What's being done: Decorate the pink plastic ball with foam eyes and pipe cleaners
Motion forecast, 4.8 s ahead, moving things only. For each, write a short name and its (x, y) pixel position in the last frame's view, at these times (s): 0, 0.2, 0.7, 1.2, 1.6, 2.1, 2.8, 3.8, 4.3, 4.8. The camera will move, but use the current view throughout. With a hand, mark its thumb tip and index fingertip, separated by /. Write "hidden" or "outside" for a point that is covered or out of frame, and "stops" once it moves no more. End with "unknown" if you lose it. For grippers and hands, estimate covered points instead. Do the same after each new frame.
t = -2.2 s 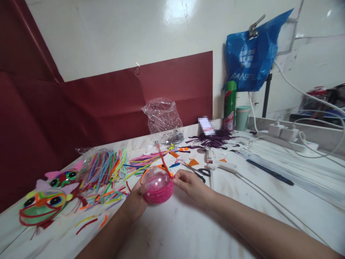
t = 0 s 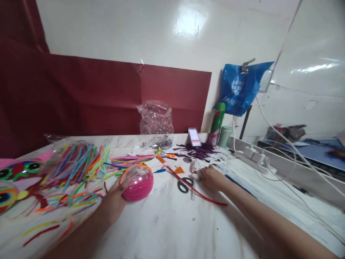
long red pipe cleaner: (195, 191) (195, 191) (236, 201) hidden hidden hidden hidden hidden hidden (210, 224)
white hot glue gun: (197, 170) (202, 171) (190, 157) (171, 187) (170, 190) (170, 190) (170, 191) (171, 191) (172, 190) (181, 182)
right hand: (201, 177)/(202, 175) (206, 176)/(205, 176) (189, 164)/(188, 167) (168, 190)/(168, 192) (171, 192)/(168, 194) (171, 191)/(169, 194) (171, 193)/(167, 194) (172, 192)/(167, 193) (172, 191)/(169, 194) (178, 187)/(174, 186)

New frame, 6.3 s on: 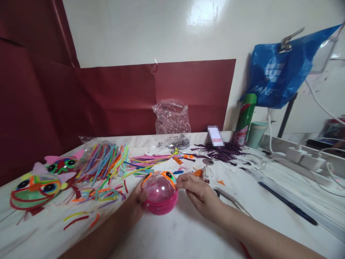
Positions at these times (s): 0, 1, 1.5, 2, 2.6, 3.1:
left hand: (146, 193)/(157, 173) (149, 192)/(158, 175) (146, 198)/(156, 175) (149, 200)/(159, 174) (148, 199)/(158, 174) (148, 197)/(158, 175)

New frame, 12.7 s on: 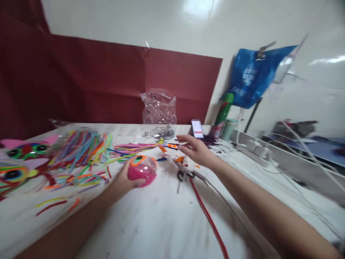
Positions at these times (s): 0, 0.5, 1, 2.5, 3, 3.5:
pink and clear plastic ball with foam eyes: (142, 170) (141, 167) (125, 158) (145, 172) stops
long red pipe cleaner: (208, 214) (204, 206) (149, 193) stops
white hot glue gun: (187, 169) (187, 169) (187, 169) (169, 191) stops
left hand: (147, 179)/(138, 157) (145, 172)/(136, 155) (126, 157)/(118, 149) (149, 183)/(143, 159) stops
right hand: (178, 150)/(174, 142) (207, 214)/(204, 216) (182, 155)/(182, 155) (173, 197)/(164, 194) (171, 193)/(165, 193) (171, 192)/(168, 197)

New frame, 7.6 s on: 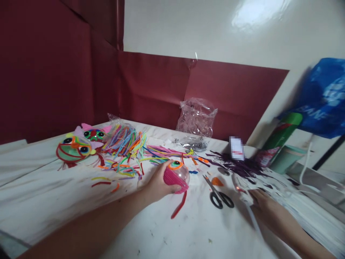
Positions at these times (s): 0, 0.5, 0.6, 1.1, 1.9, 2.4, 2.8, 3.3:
pink and clear plastic ball with foam eyes: (176, 176) (178, 178) (178, 179) (180, 184) stops
white hot glue gun: (243, 193) (254, 201) (257, 203) stops
left hand: (180, 188)/(172, 161) (181, 189)/(175, 162) (181, 190)/(175, 163) (175, 170)/(174, 168) (178, 178)/(175, 169) stops
right hand: (250, 201)/(247, 199) (223, 194)/(219, 182) (198, 195)/(197, 172) (183, 193)/(183, 169) (184, 195)/(184, 170) (186, 196)/(186, 172) stops

